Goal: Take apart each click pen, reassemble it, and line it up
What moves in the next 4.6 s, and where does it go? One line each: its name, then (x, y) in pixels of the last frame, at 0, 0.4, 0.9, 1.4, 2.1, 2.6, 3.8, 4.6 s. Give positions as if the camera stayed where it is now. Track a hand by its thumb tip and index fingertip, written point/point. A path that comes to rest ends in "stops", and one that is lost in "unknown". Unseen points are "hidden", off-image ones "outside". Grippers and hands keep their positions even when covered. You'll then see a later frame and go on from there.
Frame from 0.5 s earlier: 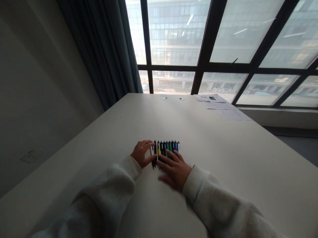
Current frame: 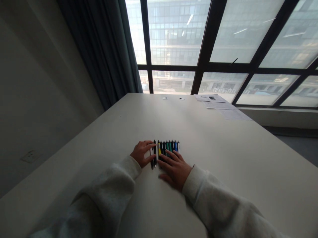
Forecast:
white click pen with black grip: (151, 155) (150, 155) (149, 155) (147, 153) (155, 156) (155, 155) (151, 146) (146, 145)
left hand: (154, 155)/(156, 145) (154, 155)/(155, 145) (152, 156)/(153, 144) (148, 156)/(148, 143) (155, 161)/(155, 147) (156, 158)/(157, 143) (169, 173)/(172, 150) (164, 171)/(166, 149)
right hand: (160, 177)/(157, 161) (161, 175)/(158, 160) (161, 176)/(159, 160) (162, 176)/(160, 160) (173, 170)/(178, 144) (175, 160)/(181, 141) (167, 157)/(171, 144) (175, 152)/(175, 147)

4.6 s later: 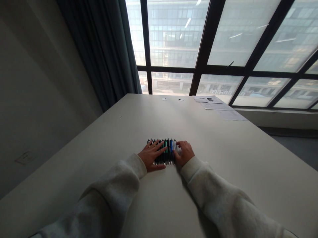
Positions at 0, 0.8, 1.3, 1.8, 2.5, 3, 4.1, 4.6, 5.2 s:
white click pen with black grip and black clip: (175, 151) (178, 149) (184, 146) (282, 71) hidden hidden outside outside outside
white click pen with black grip: (148, 143) hidden hidden (150, 151) stops
row of colored click pens: (163, 151) (163, 151) (165, 153) (178, 153) stops
left hand: (166, 168)/(167, 147) (165, 168)/(167, 147) (168, 157)/(170, 150) outside unknown
right hand: (175, 150)/(175, 145) (175, 150)/(176, 150) (184, 152)/(184, 146) (293, 64)/(287, 66) unknown

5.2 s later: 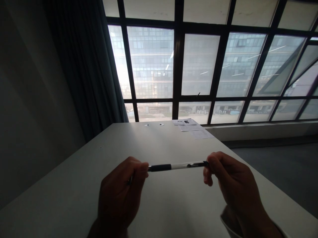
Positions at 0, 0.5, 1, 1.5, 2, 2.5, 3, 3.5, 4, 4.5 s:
white click pen with black grip and black clip: (177, 167) (177, 168) (176, 170) (176, 173) (171, 166) (161, 170) (163, 172) (166, 174) (168, 176) (168, 178)
left hand: (145, 164)/(146, 182) (145, 165)/(144, 187) (144, 165)/(141, 191) (145, 167)/(140, 194) (143, 163)/(149, 174) (164, 169)/(169, 164) (167, 172)/(175, 166) (172, 177)/(176, 169) (174, 179)/(176, 177) (177, 179)/(172, 183)
right hand: (207, 158)/(207, 173) (207, 158)/(207, 175) (204, 158)/(205, 180) (204, 158)/(208, 186) (197, 157)/(197, 175) (174, 185)/(174, 199) (183, 171)/(181, 179) (181, 172)/(181, 185) (181, 174)/(178, 175) (184, 179)/(178, 173)

